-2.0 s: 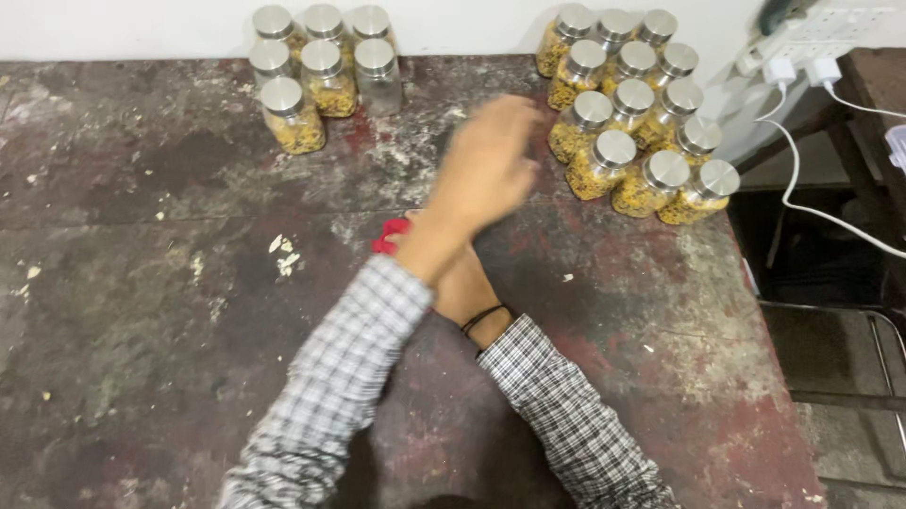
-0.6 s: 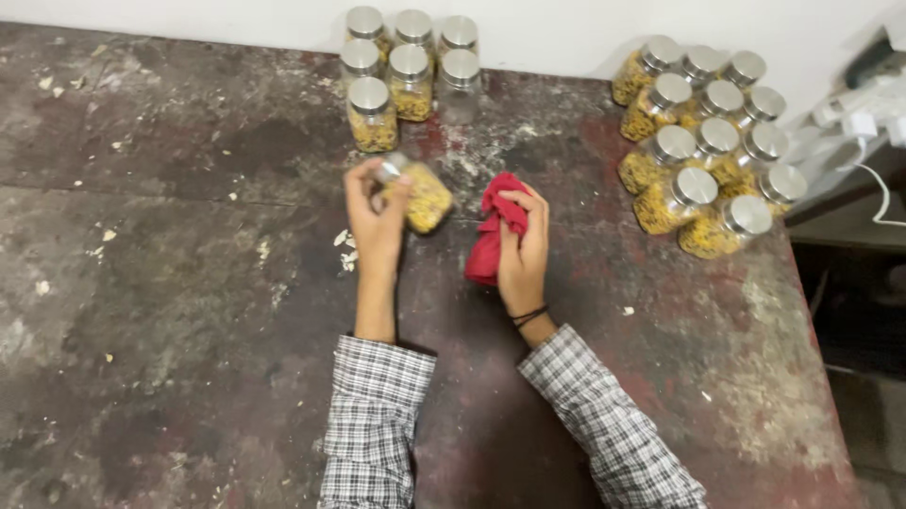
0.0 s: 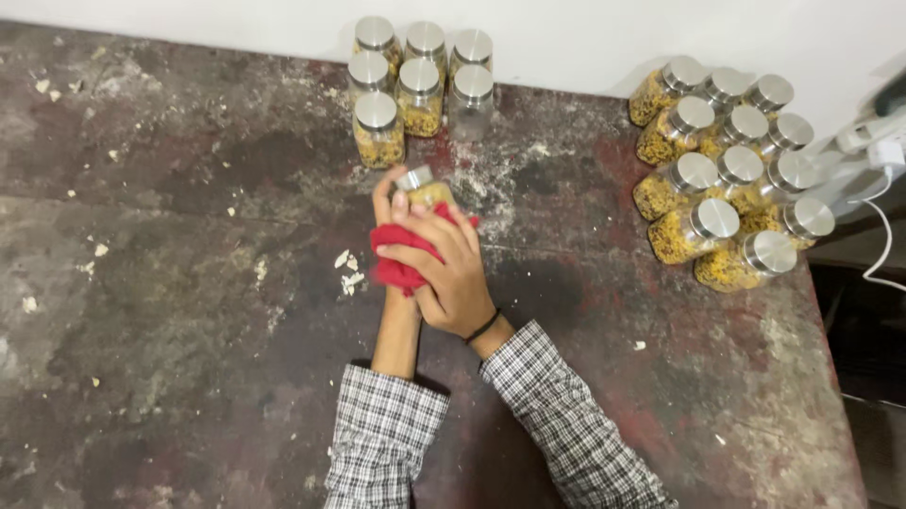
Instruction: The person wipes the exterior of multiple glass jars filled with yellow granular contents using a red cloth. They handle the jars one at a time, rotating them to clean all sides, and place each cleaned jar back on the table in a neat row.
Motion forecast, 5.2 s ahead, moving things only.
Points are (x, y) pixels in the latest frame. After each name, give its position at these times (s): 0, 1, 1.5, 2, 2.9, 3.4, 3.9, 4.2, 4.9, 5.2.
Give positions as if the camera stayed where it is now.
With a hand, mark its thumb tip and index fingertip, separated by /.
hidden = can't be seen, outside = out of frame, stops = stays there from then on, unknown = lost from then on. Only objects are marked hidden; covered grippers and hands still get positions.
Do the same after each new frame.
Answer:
red cloth: (403, 257) (489, 207) (465, 199) (482, 203) (481, 208) (445, 240) (446, 240) (448, 239) (447, 238) (445, 247)
glass jar of yellow granules: (423, 198) (464, 232) (421, 189) (466, 224) (457, 224) (445, 108) (428, 127) (428, 129) (416, 126) (416, 126)
glass jar of yellow granules: (745, 262) (745, 262) (745, 262) (745, 262) (745, 262) (745, 262) (745, 262) (745, 262) (745, 262) (625, 243)
left hand: (402, 189)/(403, 167) (490, 234)/(470, 196) (424, 187)/(386, 159) (484, 236)/(442, 178) (483, 239)/(445, 192) (475, 148)/(454, 72) (428, 152)/(442, 94) (428, 147)/(443, 96) (758, 251)/(795, 182) (780, 269)/(816, 233)
right hand: (416, 269)/(398, 244) (502, 196)/(477, 181) (461, 210)/(470, 166) (514, 192)/(466, 186) (497, 183)/(481, 182) (442, 205)/(442, 212) (440, 207)/(441, 211) (440, 208)/(441, 212) (440, 218)/(440, 218) (438, 224)/(437, 226)

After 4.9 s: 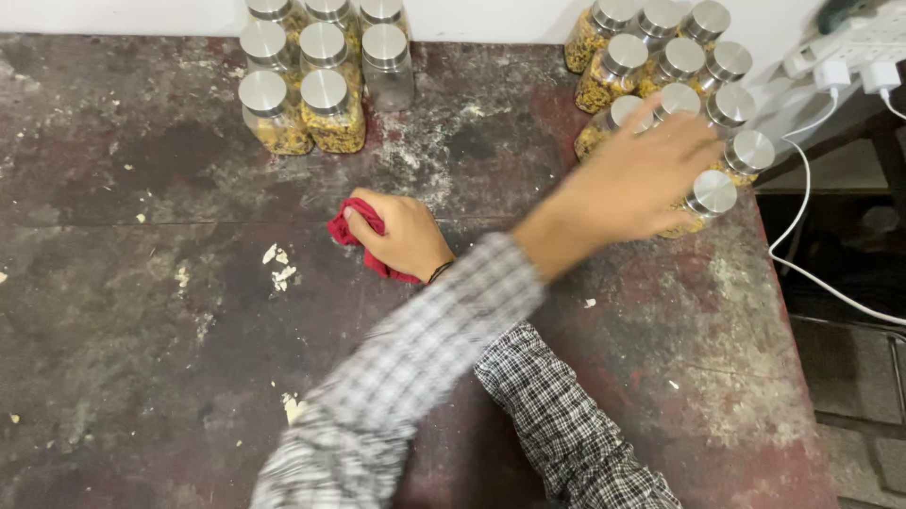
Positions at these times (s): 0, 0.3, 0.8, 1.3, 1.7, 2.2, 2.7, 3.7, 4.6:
red cloth: (362, 233) (359, 245) (389, 213) (395, 200) (356, 205) (396, 213) (374, 212) (388, 227) (371, 243)
glass jar of yellow granules: (697, 204) (569, 206) (344, 209) (375, 206) (316, 186) (361, 222) (352, 192) (349, 208) (345, 236)
left hand: (686, 219)/(717, 142) (711, 235)/(743, 195) (270, 181)/(284, 175) (336, 181)/(335, 182) (272, 181)/(265, 171) (364, 201)/(337, 183) (295, 180)/(327, 172) (278, 190)/(282, 193) (311, 204)/(332, 219)
right hand: (350, 213)/(354, 213) (345, 221)/(349, 222) (394, 162)/(387, 143) (408, 173)/(389, 168) (365, 190)/(356, 158) (402, 167)/(373, 162) (385, 193)/(377, 154) (392, 168)/(352, 168) (367, 188)/(363, 186)

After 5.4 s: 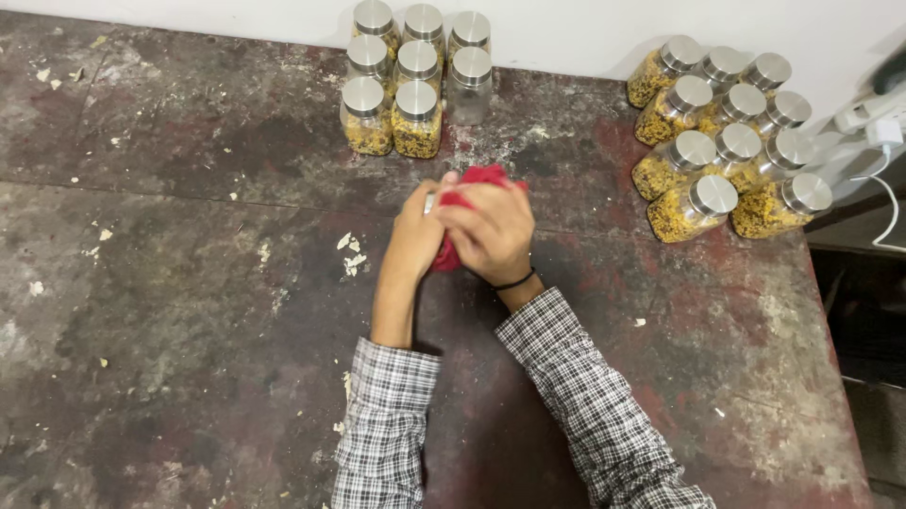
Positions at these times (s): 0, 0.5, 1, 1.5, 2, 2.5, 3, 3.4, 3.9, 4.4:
red cloth: (464, 209) (496, 217) (444, 222) (476, 214) (483, 196) (488, 256) (485, 259) (506, 289) (483, 211) (498, 194)
glass jar of yellow granules: (442, 209) (468, 216) (407, 177) (496, 149) (467, 126) stops
glass jar of yellow granules: (691, 209) (691, 209) (691, 209) (691, 209) (691, 209) (691, 209) (704, 210) (533, 215) (457, 202) (473, 219)
left hand: (449, 188)/(449, 200) (497, 226)/(467, 181) (420, 173)/(377, 164) (430, 163)/(422, 143) (426, 174)/(416, 160) (720, 253)/(714, 179) (728, 239)/(720, 183) (526, 228)/(528, 177) (466, 210)/(447, 167) (467, 203)/(475, 175)
right hand: (450, 216)/(449, 208) (502, 170)/(486, 166) (450, 208)/(449, 169) (464, 169)/(518, 129) (470, 161)/(511, 114) (494, 227)/(504, 214) (492, 232)/(500, 224) (498, 240)/(501, 211) (501, 158)/(495, 154) (507, 166)/(467, 158)

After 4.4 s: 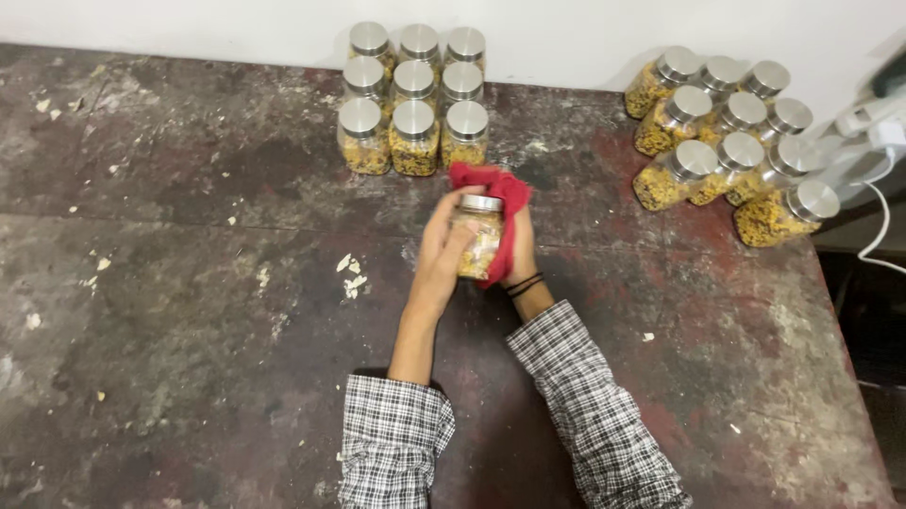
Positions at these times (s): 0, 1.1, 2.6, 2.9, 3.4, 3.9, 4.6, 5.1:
red cloth: (503, 212) (414, 242) (509, 258) (483, 229) (475, 249) (481, 260) (531, 255) (505, 262)
glass jar of yellow granules: (477, 236) (370, 219) (458, 247) (462, 234) (432, 219) (434, 219) (495, 249) (467, 249)
left hand: (472, 224)/(478, 195) (344, 213)/(342, 192) (429, 216)/(448, 198) (479, 230)/(453, 195) (428, 207)/(399, 191) (437, 209)/(417, 189) (522, 281)/(500, 217) (495, 265)/(480, 214)
right hand: (511, 183)/(469, 177) (415, 245)/(397, 204) (529, 185)/(516, 216) (491, 194)/(500, 170) (493, 192)/(489, 196) (485, 179)/(500, 175) (554, 171)/(558, 185) (537, 186)/(524, 197)

